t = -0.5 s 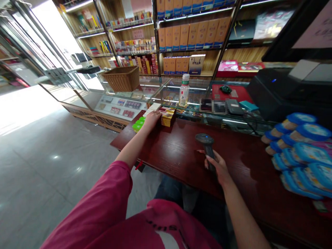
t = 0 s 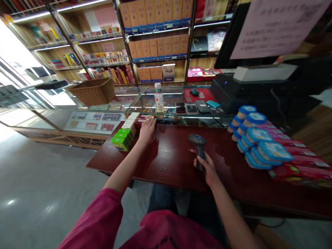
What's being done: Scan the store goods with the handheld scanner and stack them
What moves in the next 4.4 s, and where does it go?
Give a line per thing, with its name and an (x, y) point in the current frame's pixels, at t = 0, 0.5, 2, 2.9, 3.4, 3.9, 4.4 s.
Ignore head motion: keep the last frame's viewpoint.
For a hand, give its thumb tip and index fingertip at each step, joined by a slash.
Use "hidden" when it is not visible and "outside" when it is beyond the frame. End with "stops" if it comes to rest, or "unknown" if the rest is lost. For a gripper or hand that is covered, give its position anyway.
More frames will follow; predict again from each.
handheld barcode scanner: (199, 147) (280, 192) (186, 151) (185, 152) (203, 154) (280, 202) (256, 192)
light blue rectangular tub: (273, 152) (273, 152) (165, 141) (141, 136) stops
light blue rectangular tub: (261, 158) (261, 158) (261, 158) (261, 158) (261, 158) (268, 156) (218, 148)
left hand: (154, 126)/(157, 119) (255, 158)/(271, 147) (163, 143)/(163, 139) (143, 140)/(144, 135) (147, 138)/(144, 130) (263, 165)/(274, 154) (215, 153)/(220, 145)
right hand: (197, 156)/(195, 151) (263, 195)/(267, 191) (185, 154)/(184, 156) (184, 156)/(181, 155) (199, 162)/(199, 161) (262, 202)/(270, 200) (245, 197)/(244, 192)

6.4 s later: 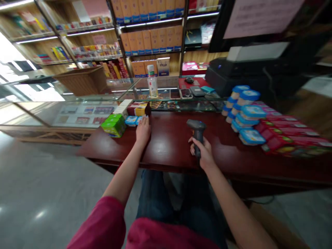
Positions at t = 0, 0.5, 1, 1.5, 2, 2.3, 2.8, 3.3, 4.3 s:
handheld barcode scanner: (198, 133) (278, 159) (275, 165) (204, 134) (200, 136) (200, 137) (197, 134) (186, 135) (217, 136)
light blue rectangular tub: (252, 137) (252, 137) (230, 134) (182, 129) (180, 126) (178, 126) (160, 125) (132, 116) (129, 115)
left hand: (148, 126)/(149, 117) (240, 140)/(249, 129) (225, 139)/(233, 134) (175, 134)/(179, 130) (173, 132)/(176, 126) (172, 131)/(176, 126) (156, 127)/(155, 121) (135, 115)/(131, 117) (157, 118)/(156, 109)
right hand: (192, 139)/(195, 140) (258, 159)/(266, 157) (261, 165)/(260, 162) (201, 137)/(197, 133) (195, 140)/(194, 137) (195, 141)/(194, 137) (190, 139)/(191, 134) (180, 139)/(182, 136) (207, 140)/(210, 135)

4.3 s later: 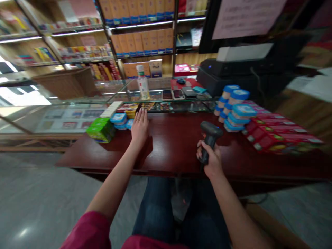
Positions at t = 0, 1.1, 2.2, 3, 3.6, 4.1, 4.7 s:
handheld barcode scanner: (210, 138) (216, 137) (183, 135) (186, 134) (257, 145) (247, 141) (177, 132)
light blue rectangular tub: (244, 111) (182, 122) (133, 116) stops
light blue rectangular tub: (237, 120) (237, 120) (237, 120) (237, 120) (237, 120) (228, 118) (159, 125)
left hand: (148, 121)/(147, 111) (181, 124)/(179, 120) (136, 123)/(137, 116) (139, 123)/(136, 112) (227, 124)/(235, 113) (223, 123)/(230, 116) (160, 127)/(159, 122)
right hand: (201, 142)/(204, 136) (212, 139)/(206, 137) (179, 139)/(176, 137) (180, 138)/(178, 136) (239, 142)/(246, 142) (235, 140)/(237, 138) (173, 136)/(171, 132)

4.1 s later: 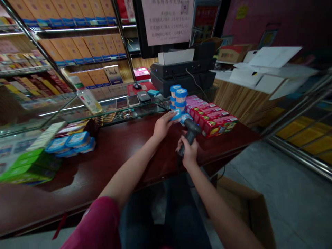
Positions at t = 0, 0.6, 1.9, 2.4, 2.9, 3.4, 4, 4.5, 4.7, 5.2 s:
handheld barcode scanner: (190, 133) (130, 144) (131, 144) (148, 136) (195, 136) (187, 134) (142, 138) (140, 140) stops
light blue rectangular tub: (176, 116) (116, 139) (54, 140) (50, 139) stops
light blue rectangular tub: (186, 119) (186, 119) (186, 119) (186, 119) (186, 119) (168, 125) (132, 136) (129, 134) (127, 135) (88, 134)
left hand: (174, 121)/(177, 114) (115, 142)/(116, 136) (55, 140)/(60, 138) (62, 136)/(57, 127) (184, 125)/(188, 115) (169, 133)/(172, 123) (130, 145)/(129, 133) (122, 141)/(125, 135) (120, 142)/(122, 135) (80, 139)/(81, 131)
right hand: (181, 136)/(185, 132) (126, 149)/(126, 145) (124, 151)/(126, 146) (139, 142)/(144, 136) (185, 138)/(191, 135) (178, 137)/(182, 132) (136, 145)/(138, 140) (135, 148)/(137, 143) (134, 148)/(136, 143) (133, 150)/(135, 144)

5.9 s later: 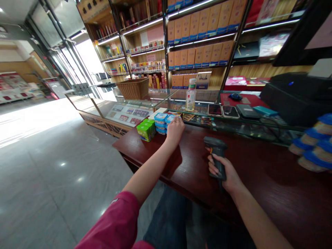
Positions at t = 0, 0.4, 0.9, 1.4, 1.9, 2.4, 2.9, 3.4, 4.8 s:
handheld barcode scanner: (217, 154) (267, 160) outside outside (238, 161) (231, 160) (187, 156) (241, 162) (302, 182)
round cup with blue lid: outside outside outside (325, 136) (205, 140) (201, 140) (159, 134) stops
round cup with blue lid: (324, 149) (324, 149) (324, 149) (324, 149) (324, 149) (324, 149) (324, 149) (324, 149) (236, 137)
left hand: (180, 123)/(181, 118) (200, 125)/(203, 116) outside (317, 138)/outside (203, 141)/(205, 133) (198, 142)/(201, 134) (159, 139)/(163, 133) (166, 139)/(170, 130) (233, 139)/(236, 131)
right hand: (212, 154)/(211, 153) (249, 158)/(256, 154) outside outside (229, 163)/(227, 159) (220, 165)/(220, 160) (182, 161)/(182, 154) (230, 164)/(229, 157) (286, 185)/(280, 174)

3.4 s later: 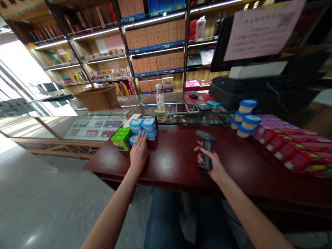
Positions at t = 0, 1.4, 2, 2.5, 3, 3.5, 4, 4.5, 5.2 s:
handheld barcode scanner: (206, 145) (240, 146) (206, 146) (207, 147) (206, 148) (184, 151) (243, 147) (268, 151) (217, 144)
round cup with blue lid: (251, 122) (200, 127) (181, 137) (173, 140) (141, 137) (133, 135) stops
round cup with blue lid: (244, 131) (244, 131) (244, 131) (244, 131) (244, 131) (244, 131) (244, 131) (244, 130) (184, 136)
left hand: (145, 143)/(148, 133) (199, 128)/(199, 122) (178, 138)/(179, 131) (170, 144)/(174, 136) (140, 141)/(143, 134) (132, 138)/(136, 131) (170, 139)/(175, 128) (245, 136)/(252, 128) (182, 140)/(183, 132)
right hand: (200, 148)/(199, 144) (233, 151)/(229, 145) (201, 151)/(198, 149) (201, 152)/(198, 148) (200, 154)/(199, 149) (181, 158)/(178, 153) (233, 150)/(235, 149) (256, 147)/(259, 148) (212, 148)/(209, 145)

